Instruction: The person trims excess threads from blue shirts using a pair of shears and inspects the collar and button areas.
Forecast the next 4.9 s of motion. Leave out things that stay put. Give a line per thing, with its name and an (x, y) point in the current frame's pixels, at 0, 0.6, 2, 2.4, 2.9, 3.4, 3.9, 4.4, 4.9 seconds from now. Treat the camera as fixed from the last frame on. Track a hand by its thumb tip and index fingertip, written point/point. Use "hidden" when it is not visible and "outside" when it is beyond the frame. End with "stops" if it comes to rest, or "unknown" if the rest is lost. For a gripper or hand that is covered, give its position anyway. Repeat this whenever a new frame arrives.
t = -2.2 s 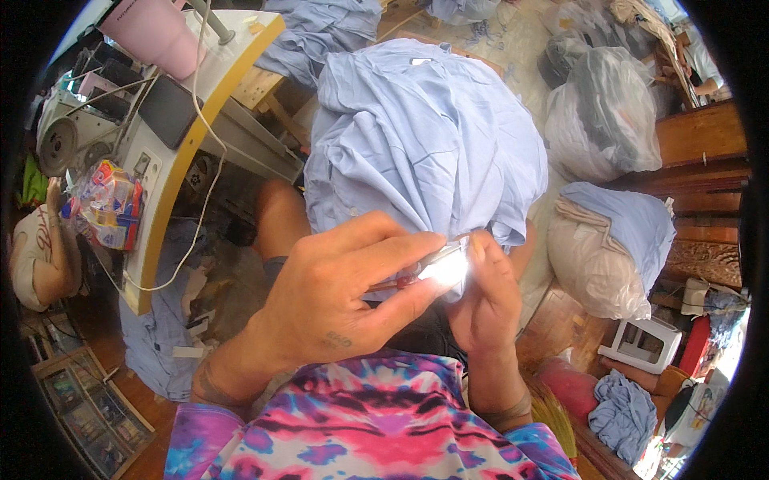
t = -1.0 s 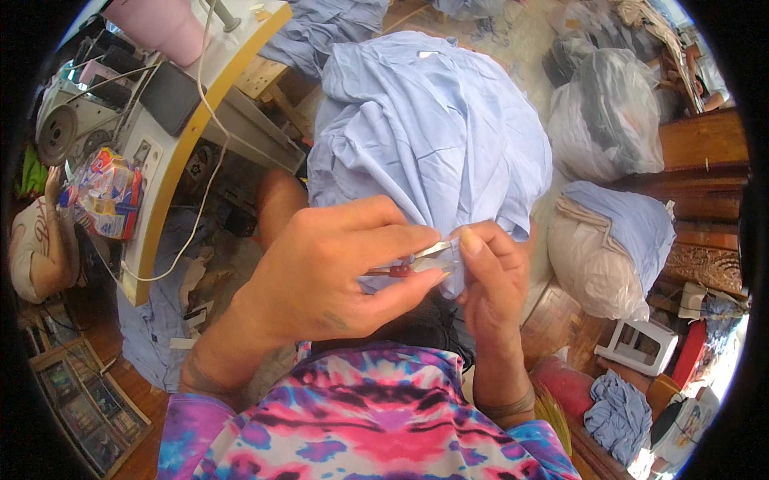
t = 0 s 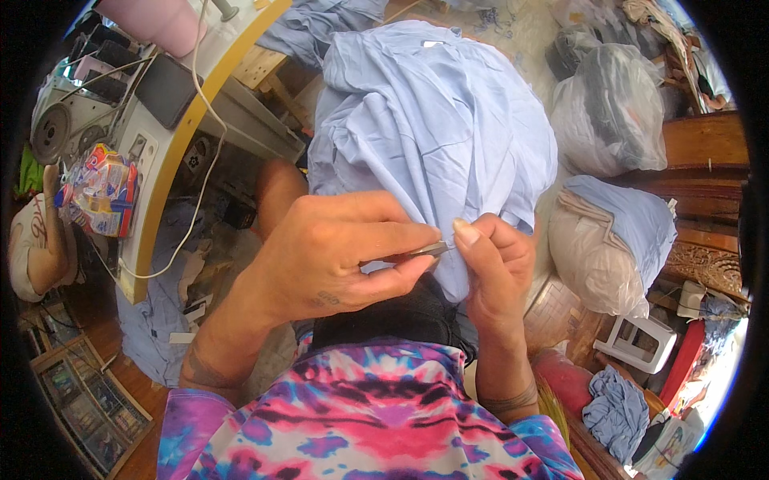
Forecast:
red-handled thread snips: (406, 254) (392, 223) (373, 216) (410, 246) (409, 239) (404, 239) (395, 233) (378, 225) (358, 206)
light blue shirt with navy tag: (430, 161) (431, 155) (412, 153) (407, 153) (397, 154) (396, 158) (402, 152) (421, 151) (426, 156)
left hand: (414, 261)/(432, 235) (426, 251)/(425, 203) (414, 221)/(418, 207) (434, 266)/(420, 221) (434, 250)/(419, 212) (425, 250)/(413, 222) (417, 243)/(408, 220) (409, 239)/(401, 213) (375, 214)/(377, 194)
right hand: (465, 222)/(455, 252) (471, 206)/(456, 235) (450, 235)/(439, 226) (475, 228)/(465, 223) (473, 219)/(463, 214) (468, 215)/(458, 210) (455, 220)/(442, 213) (440, 204)/(423, 202) (437, 200)/(420, 203)

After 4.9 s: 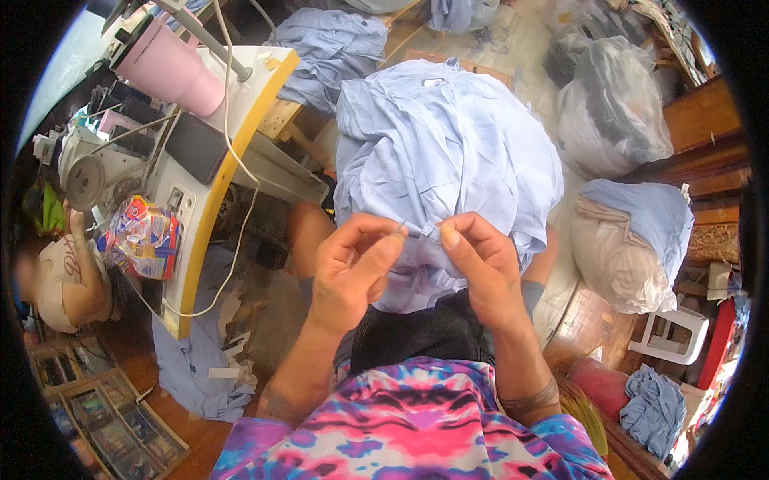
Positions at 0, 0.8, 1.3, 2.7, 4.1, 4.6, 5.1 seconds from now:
red-handled thread snips: (382, 244) (390, 218) (401, 250) (379, 237) (379, 233) (384, 226) (377, 224)
left hand: (397, 249)/(398, 231) (407, 218)/(421, 225) (414, 262)/(411, 235) (395, 247)/(386, 226) (363, 218)/(386, 222) (394, 234)/(396, 211) (392, 231)/(392, 209)
right hand: (449, 231)/(435, 235) (438, 241)/(432, 237) (442, 231)/(429, 222) (421, 240)/(412, 223) (423, 229)/(416, 217) (426, 218)/(414, 217) (427, 215)/(415, 217)

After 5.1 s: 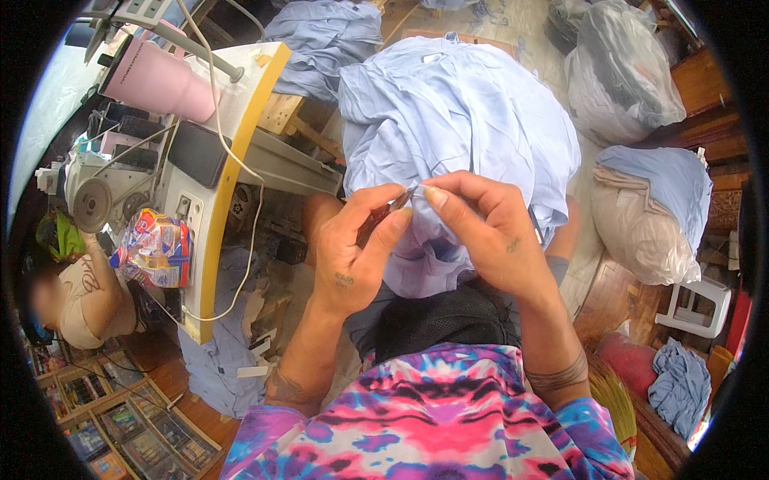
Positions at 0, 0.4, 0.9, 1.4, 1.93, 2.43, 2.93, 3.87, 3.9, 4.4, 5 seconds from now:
red-handled thread snips: (387, 210) (357, 218) (375, 184) (400, 225) (396, 219) (386, 214) (381, 210) (362, 195) (358, 199) (401, 222) (391, 217)
light blue shirt with navy tag: (442, 163) (441, 164) (435, 165) (437, 165) (434, 164) (434, 162) (434, 161) (429, 162) stops
left hand: (403, 217)/(401, 193) (399, 220)/(388, 194) (397, 178)/(404, 187) (419, 230)/(409, 197) (420, 227)/(406, 192) (412, 217)/(405, 187) (403, 210)/(397, 184) (396, 190)/(401, 177) (397, 194)/(397, 177) (423, 229)/(408, 193) (415, 220)/(399, 192)
right hand: (437, 196)/(426, 199) (440, 195)/(430, 195) (434, 207)/(431, 197) (444, 197)/(439, 191) (440, 199)/(431, 191) (433, 198)/(427, 190) (436, 195)/(427, 189) (442, 200)/(437, 187) (444, 201)/(440, 186) (437, 203)/(431, 185) (431, 204)/(422, 189)

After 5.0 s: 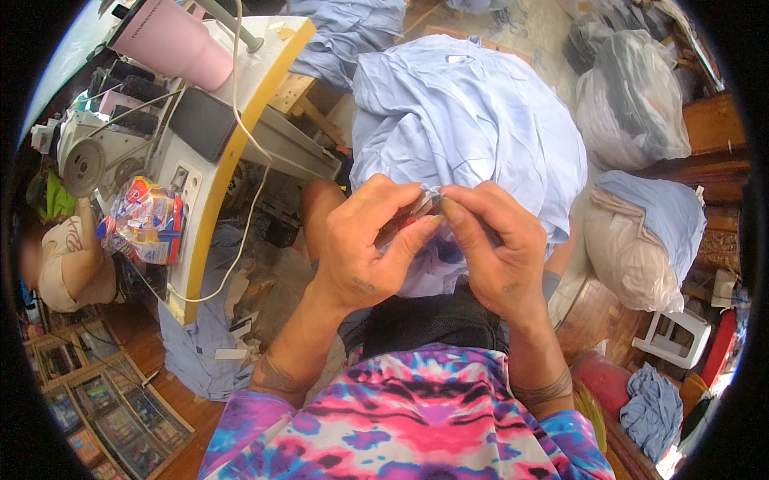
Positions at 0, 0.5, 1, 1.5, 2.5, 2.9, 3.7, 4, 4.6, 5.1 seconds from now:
red-handled thread snips: (408, 216) (364, 195) (358, 132) (398, 133) (507, 178) (489, 155) (493, 270) (469, 265) (441, 295) (487, 299)
light blue shirt with navy tag: (452, 166) (445, 175) (451, 179) (493, 163) (468, 193) (490, 187) (480, 150) (490, 155) (501, 165) (500, 169)
left hand: (432, 223)/(421, 192) (401, 197)/(391, 168) (382, 120)/(385, 157) (423, 136)/(414, 126) (495, 193)/(509, 176) (512, 170)/(510, 151) (511, 264)/(503, 258) (502, 266)/(490, 253) (474, 286)/(472, 277) (479, 297)/(503, 297)
right hand: (453, 210)/(446, 192) (455, 214)/(450, 200) (486, 194)/(481, 191) (578, 16)/outside (538, 226)/(530, 233) (583, 149)/(578, 150) (549, 78)/(556, 68) (540, 262)/(512, 276) (509, 256)/(493, 240) (524, 270)/(511, 250)

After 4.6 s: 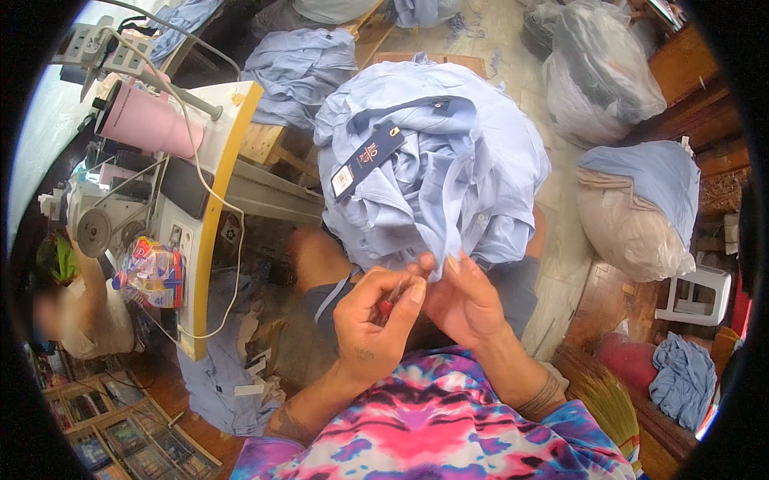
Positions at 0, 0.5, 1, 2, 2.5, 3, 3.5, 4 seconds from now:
red-handled thread snips: (388, 304) (429, 301) (427, 319) (414, 337) (412, 335) (399, 306) (405, 309) (411, 312)
light blue shirt with navy tag: (427, 174) (425, 178) (420, 191) (407, 198) (393, 209) stops
left hand: (419, 290)/(416, 283) (415, 300)/(450, 297) (411, 309)/(452, 314) (390, 320)/(436, 321) (390, 313)/(434, 325) (388, 311)/(417, 322) (398, 320)/(423, 315) (393, 317)/(423, 324)
right hand: (452, 258)/(435, 246) (469, 267)/(454, 251) (460, 276)/(443, 251) (434, 294)/(442, 268) (433, 300)/(444, 267) (448, 277)/(429, 282) (431, 286)/(409, 291) (432, 290)/(415, 293)

